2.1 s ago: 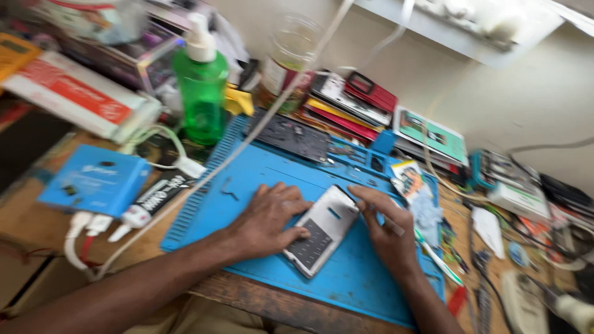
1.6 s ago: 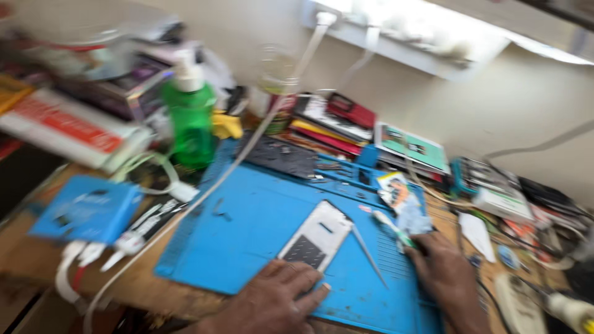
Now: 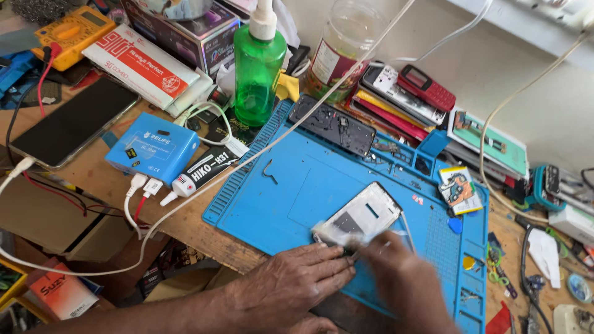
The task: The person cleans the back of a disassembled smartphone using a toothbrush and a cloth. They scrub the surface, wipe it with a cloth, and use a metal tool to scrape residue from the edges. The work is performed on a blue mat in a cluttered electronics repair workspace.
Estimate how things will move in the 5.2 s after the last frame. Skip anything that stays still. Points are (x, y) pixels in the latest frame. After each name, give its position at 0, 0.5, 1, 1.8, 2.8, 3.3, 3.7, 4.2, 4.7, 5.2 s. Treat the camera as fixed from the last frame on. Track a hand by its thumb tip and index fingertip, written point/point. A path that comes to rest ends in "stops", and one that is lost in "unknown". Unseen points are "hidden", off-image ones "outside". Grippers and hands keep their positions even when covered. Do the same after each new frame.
silver smartphone frame: (359, 219) (354, 223) (350, 229) (358, 228) (337, 214) (345, 216) (352, 212) stops
green and white toothbrush: (351, 242) (397, 210) (365, 219) (400, 200) (424, 245) (381, 234) (377, 216) (378, 224) stops
light blue cloth: hidden (408, 206) (394, 217) (418, 199) (427, 227) stops
left hand: outside/(348, 267) outside/(349, 271) (327, 293)/(350, 272) (325, 295)/(346, 275) (326, 244)/(351, 211) (332, 241)/(345, 215) (333, 240)/(340, 217) (333, 239)/(336, 220) (335, 235)/(339, 216) (333, 237)/(347, 214)
right hand: (371, 249)/(356, 228) (391, 234)/(380, 214) (387, 227)/(377, 208) (406, 229)/(397, 206) (424, 272)/(421, 233) (403, 272)/(382, 221) (391, 270)/(382, 222) (390, 267)/(382, 222) (388, 262)/(379, 217) (386, 256)/(378, 210)

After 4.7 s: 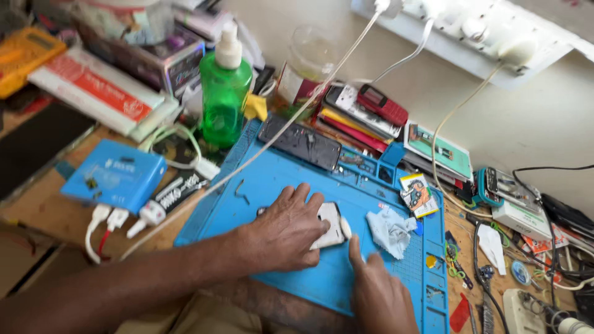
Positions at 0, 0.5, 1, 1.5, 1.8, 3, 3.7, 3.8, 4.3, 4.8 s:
silver smartphone frame: (329, 225) (327, 228) (329, 231) (325, 232) (327, 225) (322, 228) (301, 232) (301, 232) (311, 244) (347, 260)
green and white toothbrush: (350, 236) (350, 236) (351, 235) (348, 232) (351, 234) (425, 241) (459, 283) (471, 292) (444, 263) (444, 263)
thin metal scraping tool: hidden hidden hidden hidden hidden (377, 273) (406, 296) (408, 295) (354, 269) (352, 252)
left hand: (311, 249)/(314, 230) (310, 250)/(321, 227) (309, 252)/(320, 229) (310, 258)/(322, 231) (311, 253)/(322, 228) (329, 257)/(325, 208) (364, 275)/(369, 269) (373, 283)/(383, 276) (292, 239)/(297, 216) outside/(348, 289)
right hand: (363, 269)/(351, 227) (360, 263)/(349, 220) (361, 265)/(350, 219) (363, 269)/(352, 229) (372, 282)/(360, 239) (387, 276)/(390, 265) (444, 303)/(447, 287) (438, 318)/(444, 299) (353, 291)/(345, 289) (374, 247)/(368, 244)

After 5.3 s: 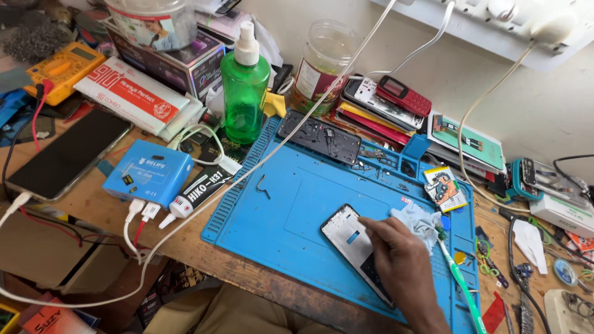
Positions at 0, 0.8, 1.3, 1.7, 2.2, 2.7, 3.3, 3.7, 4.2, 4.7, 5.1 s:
silver smartphone frame: (358, 250) (343, 231) (345, 231) (341, 230) (341, 230) (343, 230) (373, 239) (370, 235) (355, 236) (361, 244) (349, 239)
thin metal scraping tool: (366, 225) hidden hidden hidden hidden hidden hidden hidden (351, 206) (369, 227) (384, 243)
left hand: (353, 325)/(372, 256) (325, 255)/(354, 182) (328, 253)/(353, 185) (328, 253)/(353, 187) (327, 249)/(352, 189) (328, 247)/(351, 189) (328, 246)/(349, 191) (328, 244)/(349, 191) (329, 243)/(346, 189) (323, 253)/(347, 195) (328, 252)/(348, 194)
right hand: (370, 234)/(360, 218) (351, 229)/(348, 221) (349, 230)/(347, 223) (348, 237)/(343, 227) (344, 236)/(340, 229) (346, 237)/(343, 228) (342, 239)/(339, 228) (342, 236)/(338, 228) (359, 228)/(353, 211) (379, 235)/(373, 224) (356, 235)/(348, 224)

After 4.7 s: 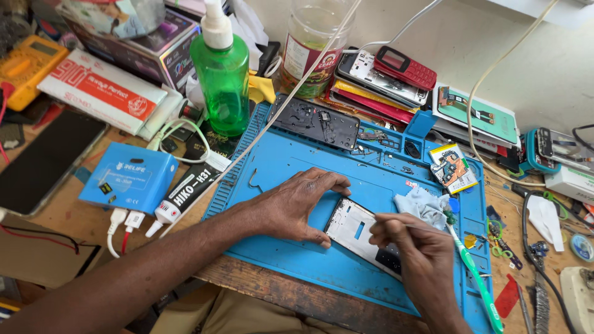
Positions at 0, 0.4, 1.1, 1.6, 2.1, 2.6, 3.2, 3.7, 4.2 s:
silver smartphone frame: (364, 238) (352, 233) (348, 230) (347, 229) (345, 227) (359, 216) (362, 214) (351, 222) (348, 229)
thin metal scraping tool: (371, 219) (388, 235) (382, 236) (382, 240) (382, 242) (377, 246) (377, 249) (380, 241) (381, 228)
right hand: (383, 227)/(376, 215) (358, 228)/(349, 218) (355, 229)/(347, 218) (352, 234)/(345, 223) (352, 231)/(344, 221) (347, 239)/(341, 230) (345, 241)/(338, 234) (351, 228)/(346, 220) (351, 222)/(345, 214)

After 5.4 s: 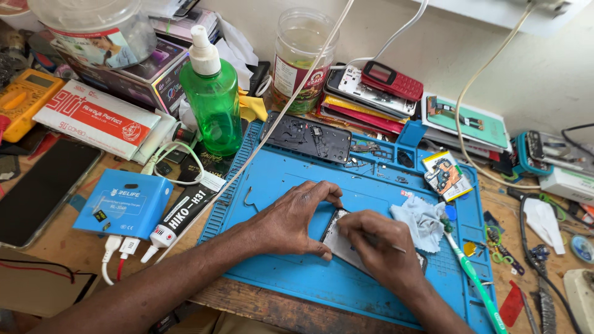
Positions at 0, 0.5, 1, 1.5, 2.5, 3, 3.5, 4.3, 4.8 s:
silver smartphone frame: (343, 243) (344, 241) (342, 239) (346, 224) (351, 249) (362, 263) (366, 264) stops
thin metal scraping tool: (379, 240) (375, 239) (369, 244) (369, 253) (375, 249) (369, 241) (379, 244) (380, 232) (375, 229)
left hand: (327, 261)/(338, 195) (327, 263)/(336, 192) (327, 260)/(336, 192) (318, 255)/(340, 200) (321, 239)/(341, 205) (325, 258)/(349, 204) (318, 243)/(349, 201) (316, 236)/(347, 200) (319, 250)/(347, 201)
right hand: (351, 227)/(345, 219) (347, 228)/(341, 221) (344, 241)/(337, 237) (338, 250)/(332, 243) (339, 256)/(333, 253) (339, 248)/(332, 242) (340, 248)/(337, 242) stops

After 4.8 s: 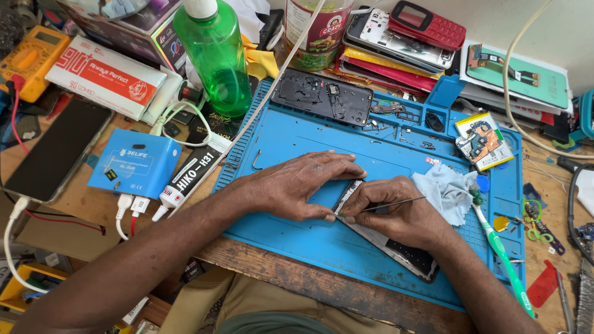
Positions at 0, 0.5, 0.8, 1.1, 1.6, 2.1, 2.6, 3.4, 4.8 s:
silver smartphone frame: (382, 238) (385, 242) (384, 242) (382, 241) (374, 208) (381, 227) (368, 228) (366, 234) (354, 234)
light blue cloth: (445, 191) (445, 191) (445, 191) (445, 191) (445, 191) (445, 191) (367, 190) (305, 239) (407, 206)
thin metal scraping tool: (386, 205) (393, 204) (395, 209) (395, 205) (377, 212) (502, 210) (467, 242) stops
left hand: (329, 223)/(362, 173) (329, 226)/(362, 175) (330, 225)/(362, 176) (330, 227)/(361, 175) (333, 223)/(364, 177) (319, 221)/(350, 166) (340, 176)/(363, 154) (362, 175)/(378, 174) (320, 269)/(322, 183)
right hand: (352, 226)/(348, 220) (351, 222)/(347, 218) (352, 225)/(348, 221) (352, 220)/(347, 213) (349, 217)/(344, 212) (481, 220)/(493, 199) (377, 204)/(368, 189) (333, 265)/(324, 254) (414, 222)/(410, 211)

